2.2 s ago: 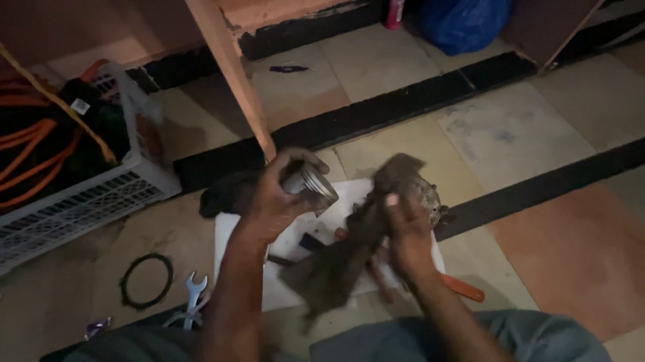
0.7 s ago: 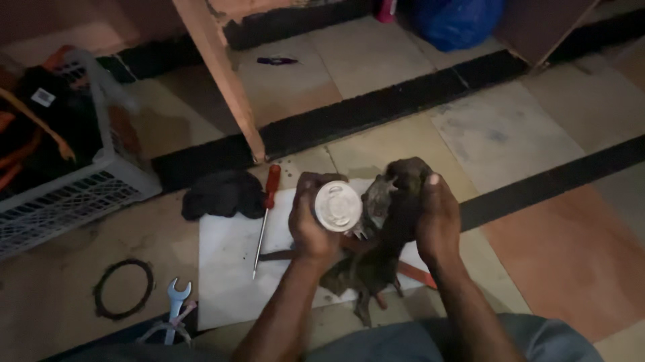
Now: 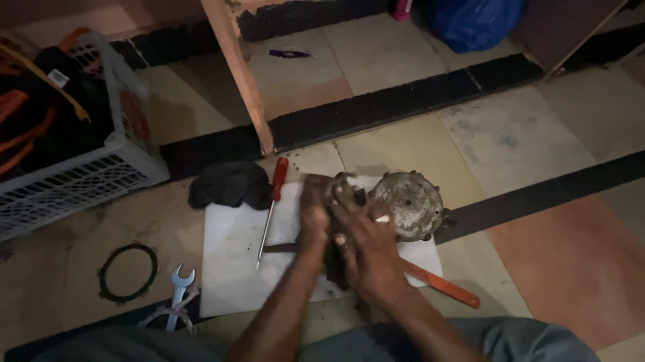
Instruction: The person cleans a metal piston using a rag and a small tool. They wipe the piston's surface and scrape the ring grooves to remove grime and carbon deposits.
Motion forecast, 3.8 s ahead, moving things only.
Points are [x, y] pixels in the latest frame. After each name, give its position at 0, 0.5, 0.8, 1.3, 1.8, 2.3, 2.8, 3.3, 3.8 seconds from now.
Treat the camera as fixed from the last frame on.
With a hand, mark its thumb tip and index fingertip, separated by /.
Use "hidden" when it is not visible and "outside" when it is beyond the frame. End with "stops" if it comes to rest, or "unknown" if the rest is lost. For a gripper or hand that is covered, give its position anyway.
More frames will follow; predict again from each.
silver metal piston: [350, 208] [349, 211] [359, 213] [399, 206] [371, 238] [403, 215] [402, 213] [393, 219] [434, 209]
dirty brown rag: [340, 226] [384, 252] [358, 270] [343, 226] [351, 236] [382, 232] [374, 251] [372, 228] [333, 250]
left hand: [328, 186]/[340, 181] [325, 190]/[348, 193] [338, 186]/[354, 187] [361, 201]/[353, 179] [362, 191]/[372, 197] [387, 216]/[397, 183] [378, 215]/[381, 188] [376, 207]/[379, 187] [343, 186]/[345, 174]
right hand: [343, 241]/[339, 205] [407, 196]/[429, 174] [353, 228]/[371, 190] [420, 190]/[405, 185] [361, 257]/[371, 212] [433, 195]/[394, 191] [423, 198]/[390, 187] [413, 201]/[386, 192] [466, 189]/[402, 186]

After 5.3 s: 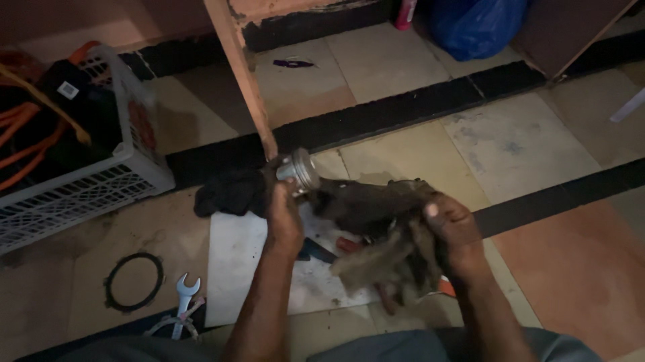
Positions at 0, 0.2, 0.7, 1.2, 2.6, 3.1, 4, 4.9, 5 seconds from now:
silver metal piston: [298, 173] [335, 185] [377, 223] hidden [319, 181] [307, 184] [305, 180] [331, 181] [336, 184]
dirty brown rag: [383, 226] [358, 219] [387, 232] [356, 207] [319, 281] stops
orange hacksaw blade: [443, 288] [443, 288] [443, 288] [443, 288] [398, 262] [399, 214] [332, 220] [354, 226] [358, 221]
left hand: [288, 175]/[299, 157] [313, 185]/[332, 178] [361, 203]/[384, 201] [350, 204]/[359, 184] [299, 165]/[308, 164] [295, 169]/[295, 162] [285, 163]/[294, 164] [329, 173]/[320, 167] [344, 185]/[330, 171]
right hand: [425, 206]/[417, 212] [361, 240]/[359, 223] [410, 202]/[393, 194] [374, 230]/[373, 205] [397, 266]/[407, 258] [404, 229]/[407, 197] [361, 249]/[356, 214] [361, 248]/[365, 203] [361, 244]/[375, 203]

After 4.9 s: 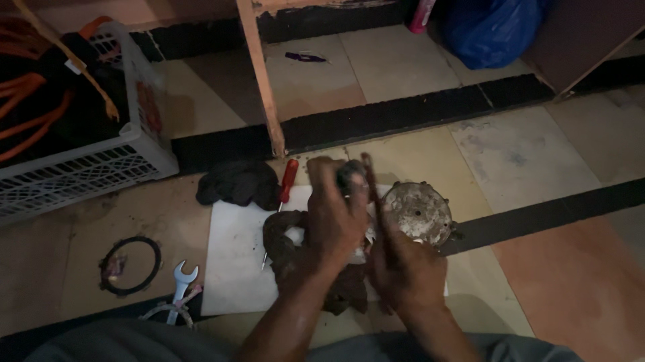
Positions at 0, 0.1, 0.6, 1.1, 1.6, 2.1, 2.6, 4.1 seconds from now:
silver metal piston: [351, 179] [358, 182] [348, 180] [334, 181] [330, 173] [344, 182] [350, 184] [323, 173]
orange hacksaw blade: [383, 226] [388, 222] [378, 218] [367, 223] [364, 218] [371, 219] [388, 221] [363, 222]
left hand: [351, 170]/[339, 163] [366, 184]/[351, 168] [347, 170]/[339, 162] [308, 166]/[326, 173] [301, 151]/[321, 168] [314, 158]/[326, 167] [364, 174]/[346, 176] [292, 147]/[313, 154]
right hand: [374, 248]/[382, 203] [375, 244]/[393, 204] [377, 248]/[383, 211] [374, 256]/[369, 219] [375, 258]/[371, 225] [373, 251]/[373, 210] [378, 241]/[390, 205] [374, 265]/[370, 227]

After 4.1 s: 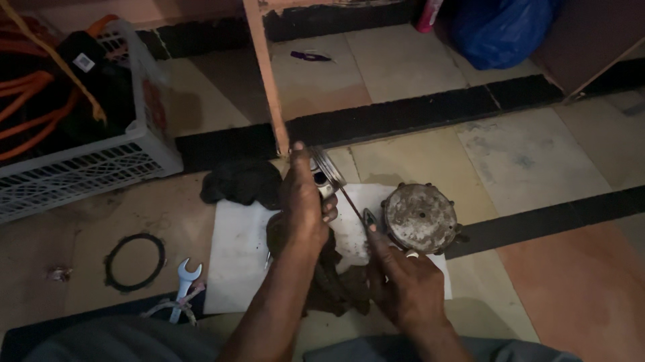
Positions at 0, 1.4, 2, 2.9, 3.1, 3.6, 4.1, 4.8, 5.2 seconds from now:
silver metal piston: [324, 174] [328, 172] [331, 173] [338, 178] [371, 187] [335, 174] [343, 173] [334, 171] [344, 173]
orange hacksaw blade: [364, 223] [363, 222] [364, 224] [371, 223] [403, 225] [369, 223] [370, 223] [368, 223] [377, 225]
left hand: [294, 147]/[315, 155] [305, 146]/[318, 165] [311, 148]/[325, 164] [339, 158]/[338, 175] [387, 194]/[363, 180] [317, 155]/[329, 167] [334, 158]/[333, 167] [321, 154]/[326, 159] [334, 157]/[337, 166]
right hand: [375, 266]/[371, 228] [375, 264]/[372, 231] [370, 260]/[373, 223] [373, 256]/[379, 209] [387, 246]/[407, 194] [372, 255]/[374, 214] [373, 255]/[379, 211] [373, 260]/[373, 218] [372, 255]/[383, 213]

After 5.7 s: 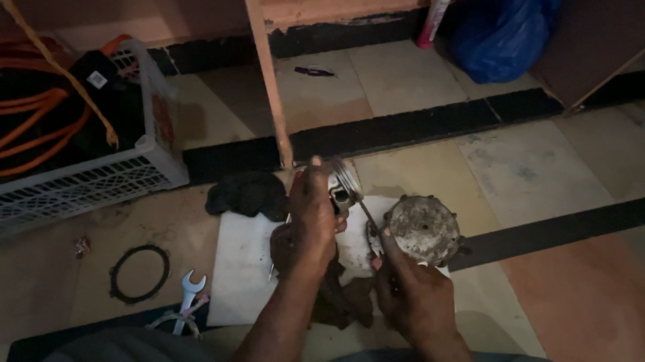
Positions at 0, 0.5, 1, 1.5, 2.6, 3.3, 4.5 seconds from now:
silver metal piston: [340, 186] [341, 188] [342, 184] [341, 184] [346, 187] [374, 200] [342, 174]
orange hacksaw blade: [379, 233] [373, 231] [377, 230] [373, 233] [383, 234] [401, 237] [383, 231]
left hand: [314, 163]/[327, 181] [315, 166]/[329, 175] [326, 170]/[331, 180] [334, 172]/[328, 170] [360, 186]/[343, 169] [381, 208]/[373, 176] [344, 182]/[334, 161]
right hand: [375, 268]/[382, 231] [374, 266]/[377, 224] [376, 264]/[382, 224] [378, 269]/[381, 225] [378, 261]/[387, 213] [381, 258]/[400, 208] [377, 267]/[389, 225]

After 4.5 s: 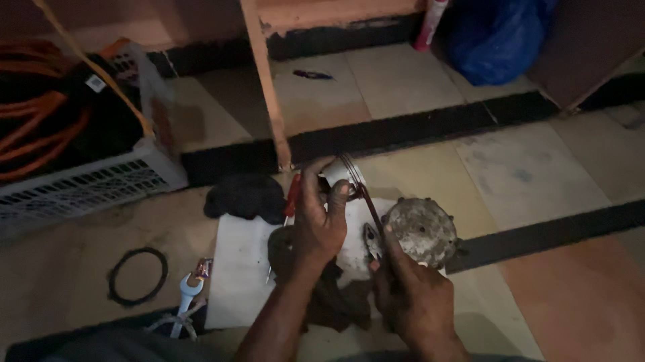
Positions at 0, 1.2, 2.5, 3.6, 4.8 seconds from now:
silver metal piston: [342, 177] [341, 174] [343, 187] [353, 194] [339, 189]
orange hacksaw blade: [382, 233] [384, 229] [381, 232] [395, 241] [382, 236]
left hand: [343, 185]/[334, 164] [342, 182]/[333, 159] [335, 169]/[334, 167] [367, 192]/[349, 179] [340, 179]/[332, 175]

